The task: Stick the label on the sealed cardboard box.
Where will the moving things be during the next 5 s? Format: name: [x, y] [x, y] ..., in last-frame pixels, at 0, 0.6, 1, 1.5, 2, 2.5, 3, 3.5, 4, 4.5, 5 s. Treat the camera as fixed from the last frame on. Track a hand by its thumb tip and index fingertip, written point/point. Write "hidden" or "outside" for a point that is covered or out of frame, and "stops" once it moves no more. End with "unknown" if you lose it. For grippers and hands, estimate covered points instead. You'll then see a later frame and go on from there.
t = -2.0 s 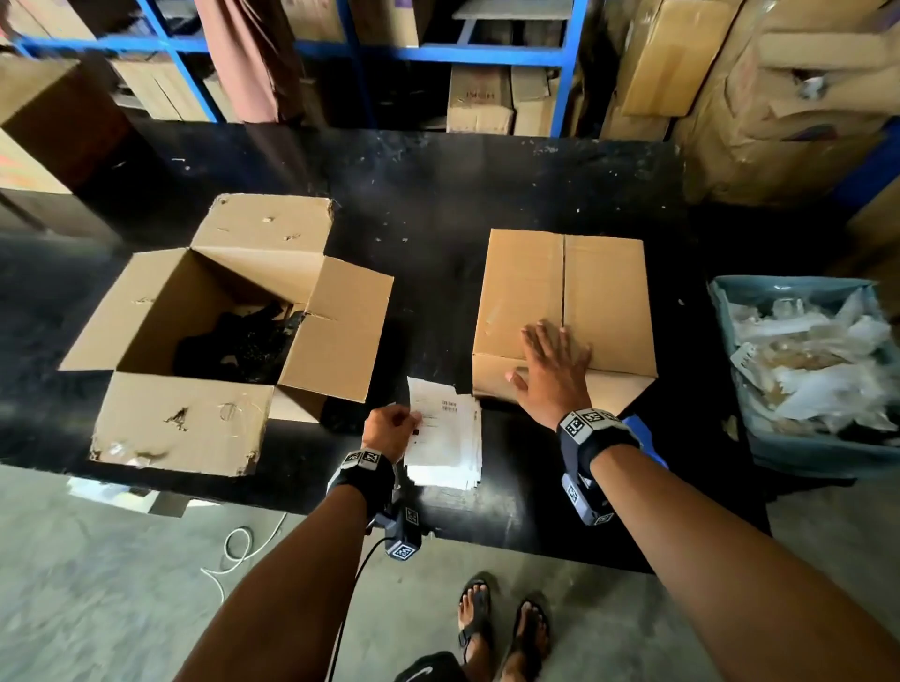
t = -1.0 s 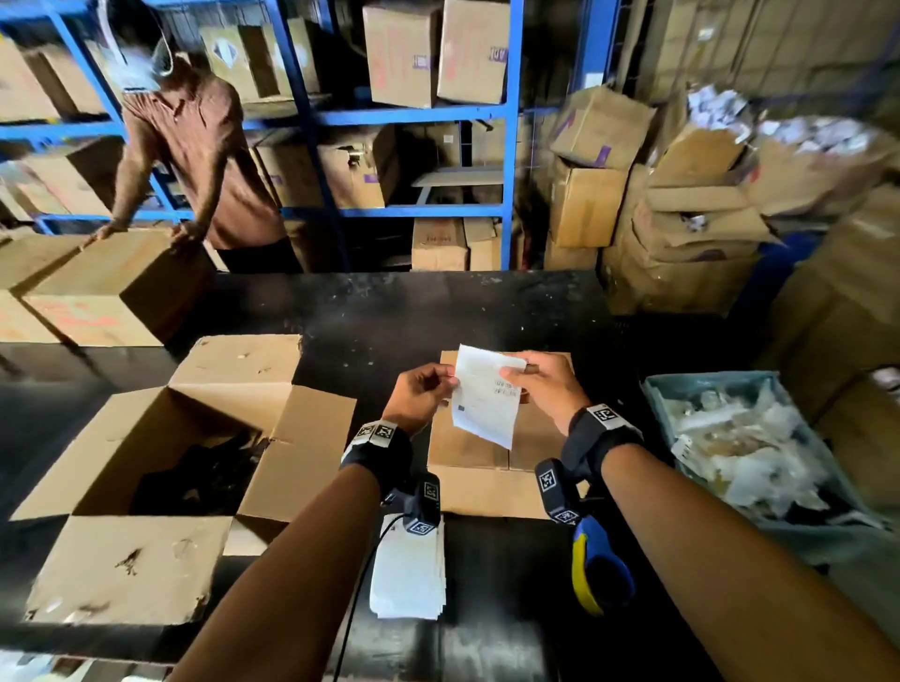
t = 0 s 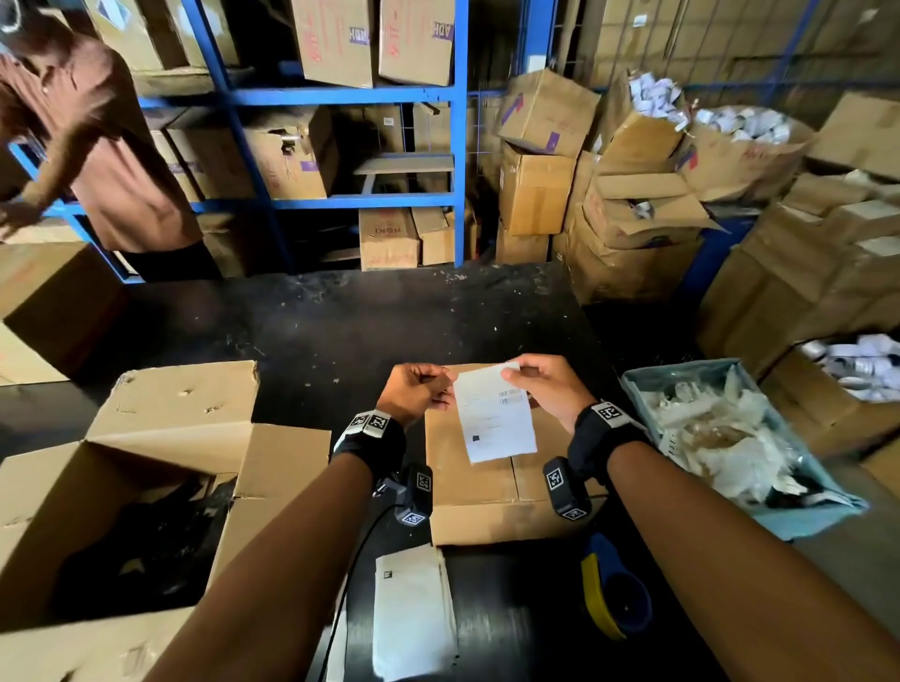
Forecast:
white shipping label: [495, 413] [485, 361] [487, 359] [461, 382] [474, 414] [475, 415] [451, 393] [470, 395] [505, 408] [551, 426] [559, 416]
white label backing paper: hidden hidden hidden hidden hidden hidden hidden [429, 391] [464, 438] [488, 487] [517, 556]
left hand: [453, 375]/[454, 381] [466, 389]/[467, 391] [462, 403]/[464, 401] [465, 390]/[470, 397] [461, 391]/[470, 402] [466, 392]/[472, 404] [461, 389]/[466, 397] [441, 409]/[445, 418] [425, 464]/[431, 473] [446, 544]/[449, 561] [489, 623]/[494, 638]
right hand: [505, 373]/[503, 376] [509, 381]/[504, 374] [506, 382]/[504, 373] [473, 391]/[471, 378] [471, 397]/[467, 386] [476, 395]/[471, 388] [478, 391]/[472, 388] [499, 372]/[495, 373] [540, 379]/[534, 380] [588, 380]/[582, 388] [596, 377]/[591, 381]

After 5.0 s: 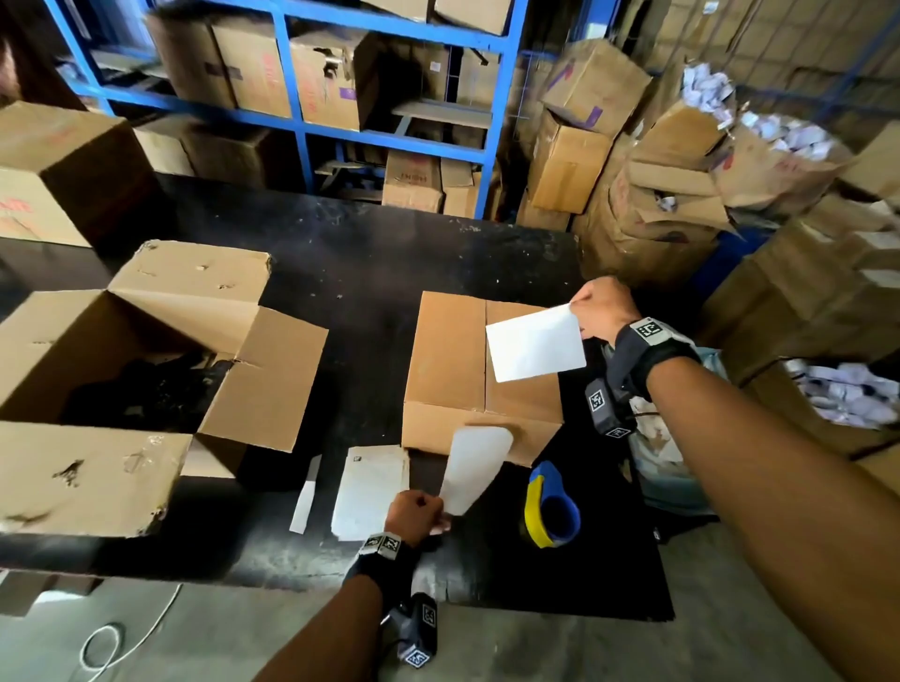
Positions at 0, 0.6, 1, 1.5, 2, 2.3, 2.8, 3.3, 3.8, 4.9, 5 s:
white shipping label: [536, 343] [501, 334] [503, 334] [483, 330] [459, 308] [457, 303] [449, 311] [459, 298] [450, 330] [447, 346] [447, 345]
white label backing paper: [474, 467] [448, 521] [453, 515] stops
left hand: [438, 508]/[439, 517] [422, 516]/[420, 513] [456, 471]/[441, 483] [464, 300]/[462, 330] [435, 307]/[443, 303] [432, 294]/[438, 291] [425, 300]/[429, 296] [431, 289]/[432, 285] [425, 323]/[423, 326] [421, 341]/[417, 336] [421, 342]/[416, 336]
right hand: [576, 312]/[571, 317] [536, 305]/[531, 304] [539, 308]/[537, 307] [506, 321]/[505, 324] [462, 350]/[465, 321] [493, 303]/[497, 298] [478, 311]/[479, 311] [487, 303]/[486, 300] [477, 332]/[475, 335] [473, 352]/[475, 354] [473, 353]/[476, 354]

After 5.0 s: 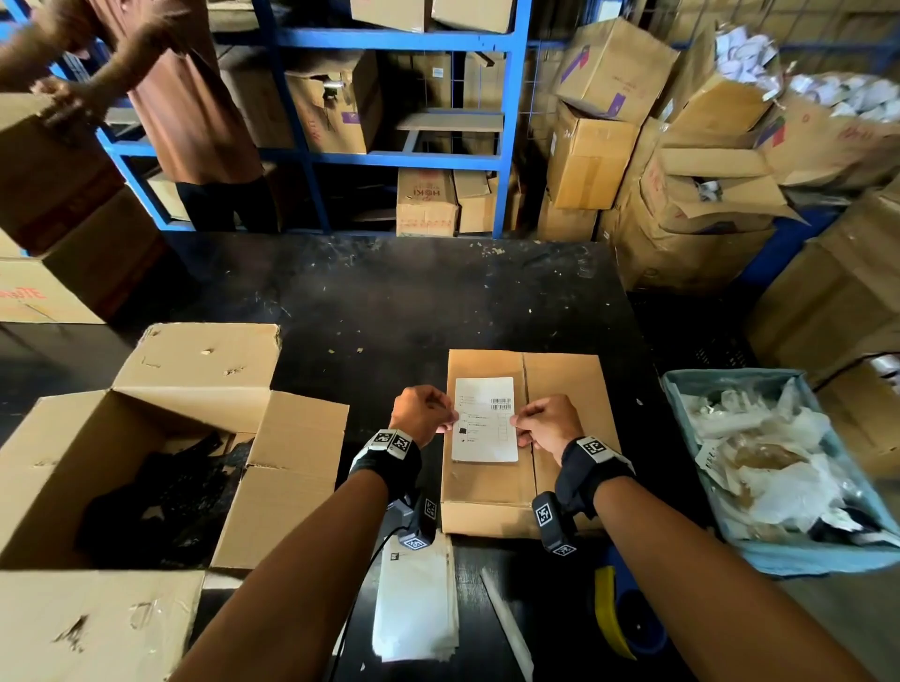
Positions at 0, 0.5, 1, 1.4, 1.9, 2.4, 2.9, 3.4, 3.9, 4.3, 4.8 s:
white shipping label: [484, 419] [483, 419] [483, 419] [485, 409] [476, 372] [490, 357] [503, 334] [496, 363] [486, 399] [485, 404] [486, 408]
left hand: [453, 419]/[447, 412] [452, 421]/[448, 413] [452, 420]/[448, 411] [452, 407]/[445, 396] [475, 348]/[473, 332] [474, 347]/[466, 302] [476, 350]/[471, 348] [470, 364]/[467, 357] [461, 392]/[454, 397] [460, 396]/[454, 401] [460, 404]/[453, 408]
right hand: [515, 425]/[518, 425] [515, 425]/[518, 426] [514, 425]/[519, 426] [517, 415]/[518, 417] [518, 358]/[514, 312] [515, 347]/[509, 348] [537, 349]/[536, 330] [523, 361]/[521, 357] [513, 408]/[518, 409] [510, 408]/[515, 410] [507, 413]/[515, 412]

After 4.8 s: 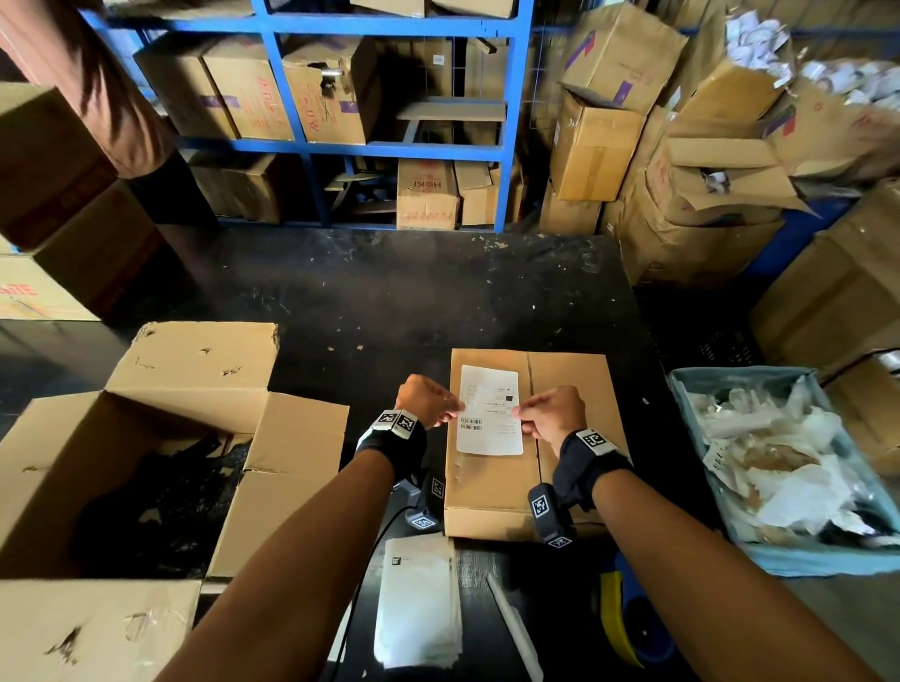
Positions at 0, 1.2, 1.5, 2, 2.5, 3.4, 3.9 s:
left hand: [463, 406]/[455, 410] [465, 415]/[451, 403] [463, 410]/[441, 401] [470, 418]/[472, 388] [505, 418]/[488, 381] [506, 460]/[495, 421] [493, 508]/[475, 461]
right hand: [512, 415]/[520, 414] [512, 419]/[519, 415] [513, 419]/[521, 416] [513, 449]/[494, 415] [522, 497]/[503, 463] [518, 491]/[517, 449] [531, 492]/[548, 453]

